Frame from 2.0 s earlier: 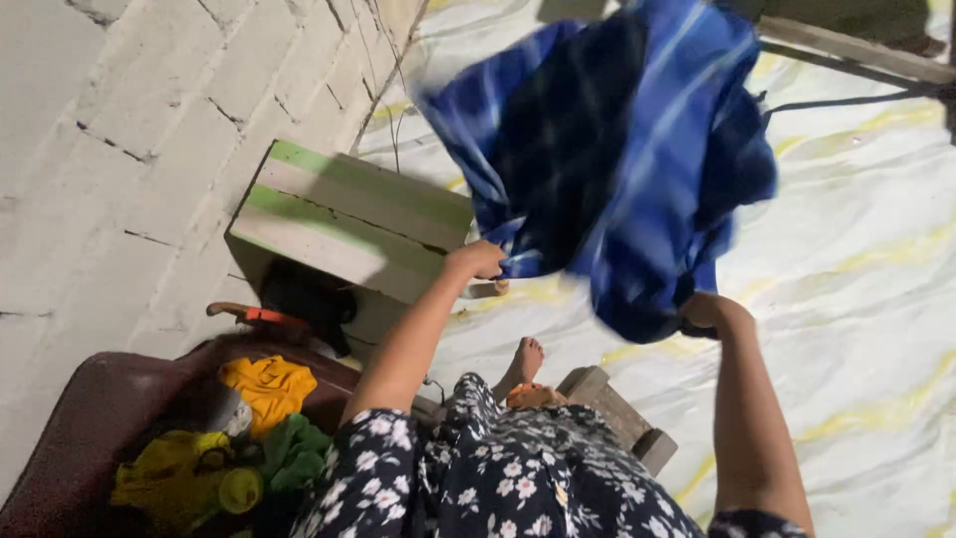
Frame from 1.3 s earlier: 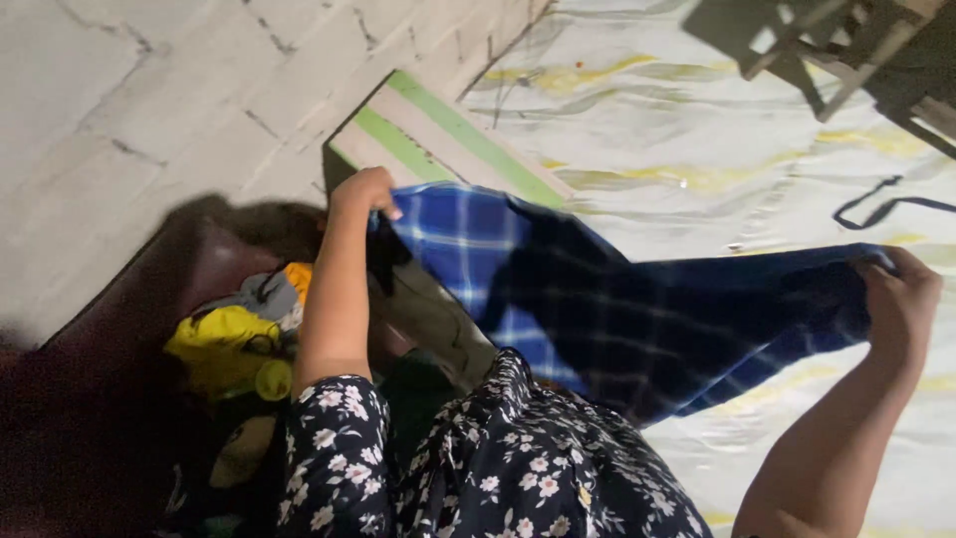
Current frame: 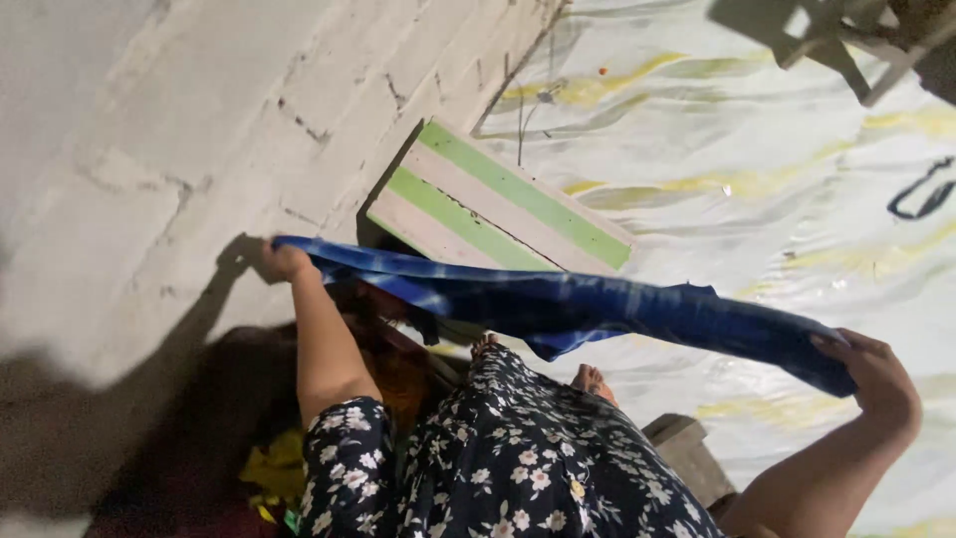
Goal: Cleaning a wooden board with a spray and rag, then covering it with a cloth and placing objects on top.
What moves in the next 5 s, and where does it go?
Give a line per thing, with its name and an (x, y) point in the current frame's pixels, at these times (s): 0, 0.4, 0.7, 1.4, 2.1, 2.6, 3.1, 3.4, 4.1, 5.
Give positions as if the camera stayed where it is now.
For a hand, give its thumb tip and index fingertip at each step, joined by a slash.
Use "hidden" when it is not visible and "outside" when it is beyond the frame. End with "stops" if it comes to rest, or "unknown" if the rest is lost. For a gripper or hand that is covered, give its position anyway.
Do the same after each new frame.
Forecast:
blue plaid cloth: (568, 306) (534, 302) (554, 273) (561, 248) (516, 262) (546, 266) (584, 281) (723, 317) (790, 277) (530, 255)
left hand: (265, 227)/(261, 216) (318, 111)/(322, 87) (334, 64)/(340, 47) (468, 76)/(464, 83) (416, 224)/(386, 189) (461, 257)/(459, 241) (566, 328)/(568, 290) (561, 379)/(591, 356) (578, 42)/(591, 32) (374, 203)/(386, 197)
right hand: (820, 336)/(821, 339) (774, 416)/(778, 418) (803, 374)/(805, 378) (757, 357)/(768, 360) (538, 281)/(546, 271) (476, 222)/(484, 225) (655, 259)/(634, 252) (899, 324)/(867, 271) unknown

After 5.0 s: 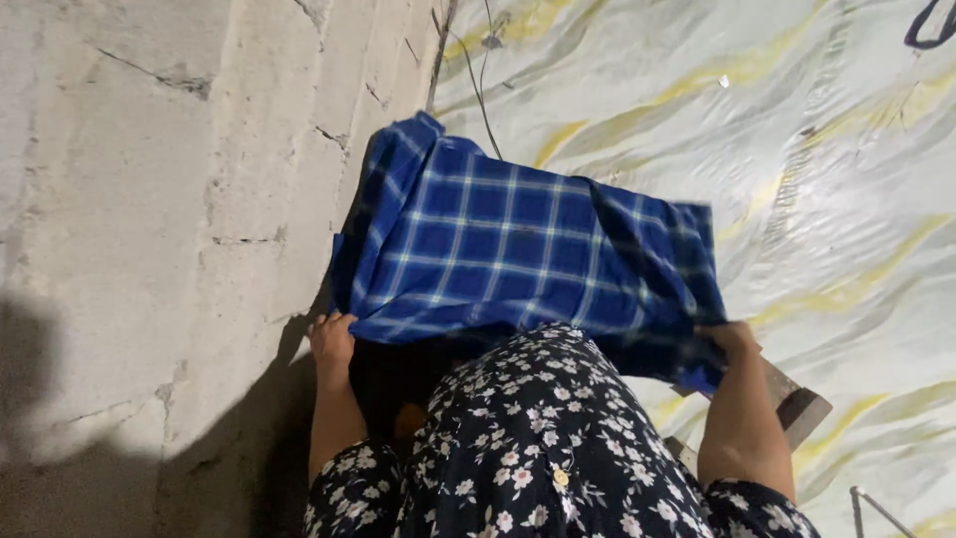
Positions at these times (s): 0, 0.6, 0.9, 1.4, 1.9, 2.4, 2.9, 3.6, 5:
blue plaid cloth: (523, 254) (532, 253) (527, 252) (487, 262) (504, 399) (524, 269) (509, 256) (501, 233) (454, 227)
left hand: (346, 328)/(352, 312) (357, 325)/(362, 311) (354, 306)/(354, 285) (199, 352)/(179, 358) (170, 230)/(132, 204) (402, 170)/(366, 115) (375, 267)/(336, 270) (357, 291)/(362, 300) (324, 297)/(339, 292)
right hand: (690, 329)/(705, 333) (690, 348)/(701, 347) (696, 317)/(711, 317) (864, 229)/(863, 201) (922, 302)/(921, 287) (733, 289)/(724, 286) (641, 310)/(688, 311) (525, 160)/(547, 166) (351, 159)/(332, 137)

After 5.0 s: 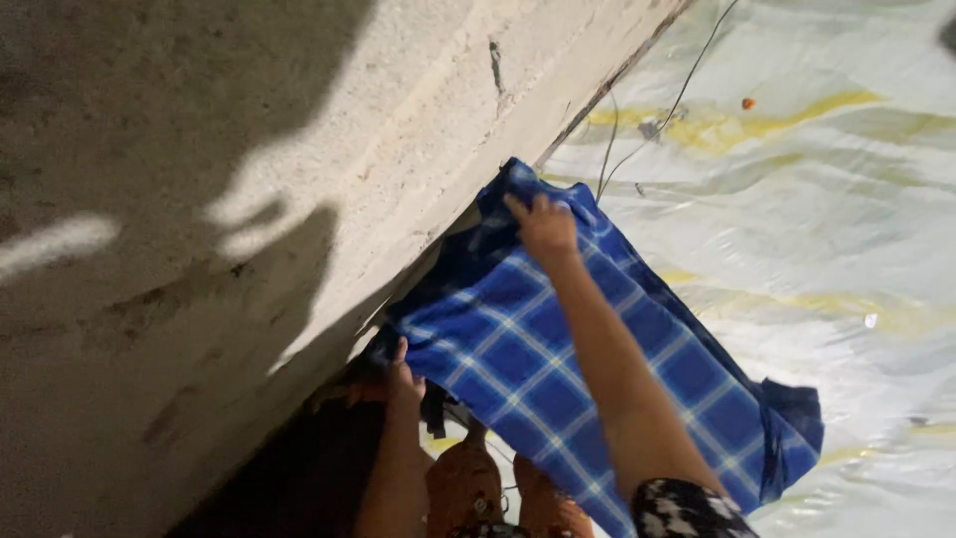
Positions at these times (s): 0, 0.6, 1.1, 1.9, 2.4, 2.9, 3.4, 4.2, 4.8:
blue plaid cloth: (583, 351) (565, 350) (549, 350) (531, 326) (650, 261) (764, 231) (626, 277) (573, 341) (545, 352)
left hand: (406, 331)/(415, 322) (364, 339)/(383, 330) (425, 331)/(433, 333) (447, 338)/(461, 330) (566, 146)/(579, 135) (598, 54)/(586, 48) (482, 260)/(475, 254) (415, 345)/(423, 341) (411, 370)/(405, 360)
right hand: (522, 224)/(517, 192) (597, 215)/(624, 186) (701, 510)/outside outside/(656, 529) outside outside (806, 518)/(804, 510) outside outside

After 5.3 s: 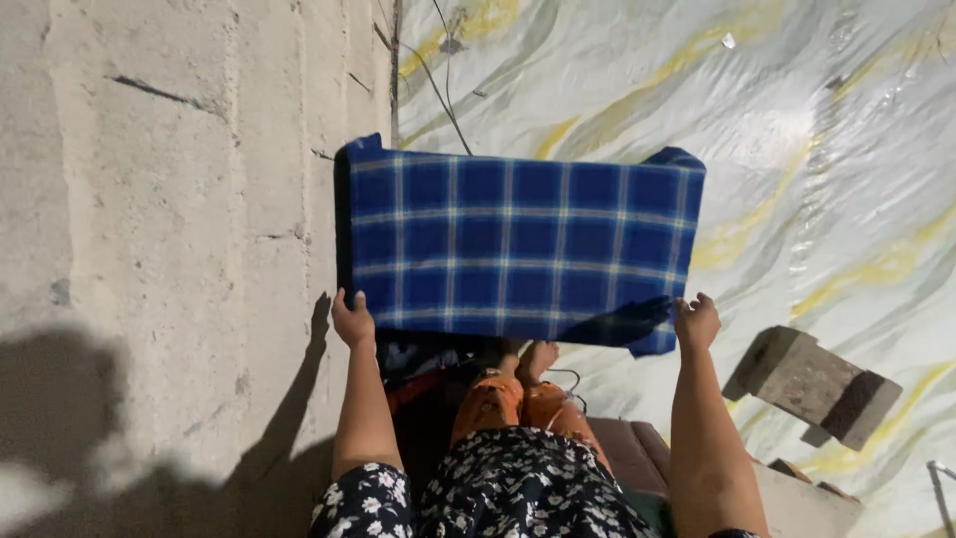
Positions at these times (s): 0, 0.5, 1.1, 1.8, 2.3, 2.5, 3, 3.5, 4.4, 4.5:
blue plaid cloth: (520, 247) (535, 256) (534, 273) (520, 270) (487, 244) stops
left hand: (358, 284)/(337, 282) (362, 204)/(344, 202) (348, 121)/(343, 127) (382, 161)/(343, 156) (447, 194)/(405, 153) (508, 222)/(468, 173) (618, 293)/(598, 237) (854, 338)/(904, 287) outside outside
right hand: (677, 296)/(700, 293) (709, 273)/(723, 275) (745, 151)/(751, 161) (710, 175)/(738, 163) (646, 260)/(686, 244) (671, 301)/(710, 279) (756, 385)/(804, 372) outside outside outside

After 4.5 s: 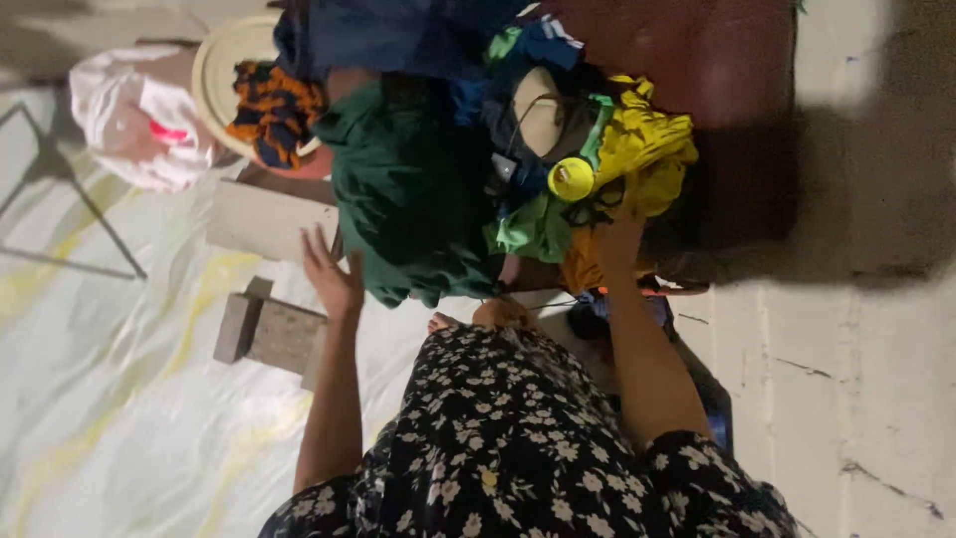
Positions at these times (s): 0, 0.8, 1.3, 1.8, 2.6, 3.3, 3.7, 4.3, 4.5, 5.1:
small yellow bowl: (571, 178) (551, 252) (592, 322) (638, 508) outside outside outside outside stops
left hand: (355, 248)/(312, 224) (475, 300)/(474, 286) (593, 333)/(597, 315) (664, 513)/(665, 498) outside outside outside outside outside (556, 502)/(571, 454)
right hand: (586, 215)/(623, 186) (540, 275)/(573, 226) (605, 338)/(642, 308) outside outside outside outside outside outside outside

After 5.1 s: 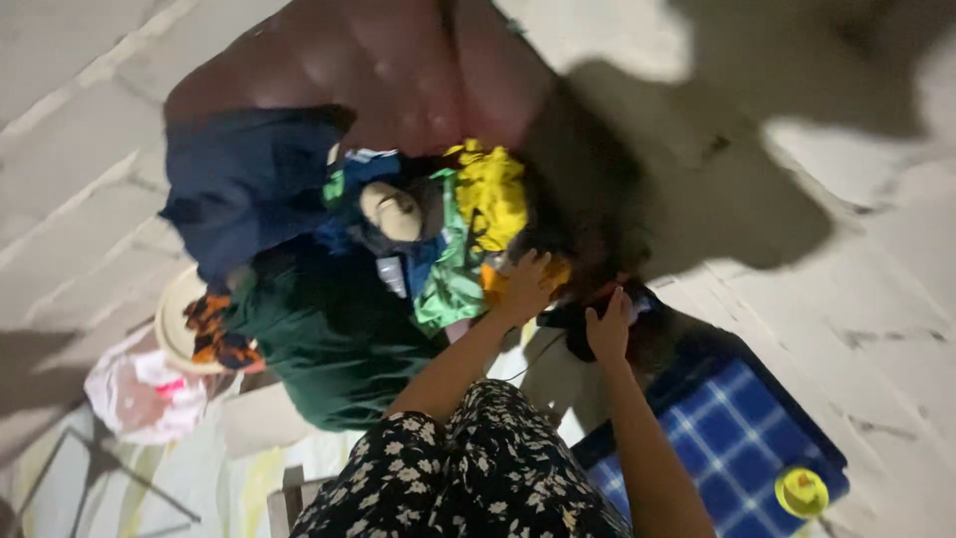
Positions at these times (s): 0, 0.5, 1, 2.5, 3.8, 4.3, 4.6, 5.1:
black-framed eyeglasses: (575, 140) (575, 140) (527, 168) (625, 248) (461, 206) (557, 195) (644, 255) (722, 350)
left hand: (559, 278)/(550, 244) (469, 258)/(458, 230) (475, 231)/(464, 207) (615, 189)/(632, 186) (453, 212)/(443, 187) (488, 197)/(469, 137) (579, 232)/(585, 170) (679, 306)/(714, 261)
right hand: (588, 305)/(622, 283) (507, 260)/(525, 228) (507, 219)/(511, 185) (650, 246)/(640, 238) (456, 191)/(465, 198) (564, 204)/(573, 208) (648, 267)/(658, 268) (707, 362)/(704, 365)

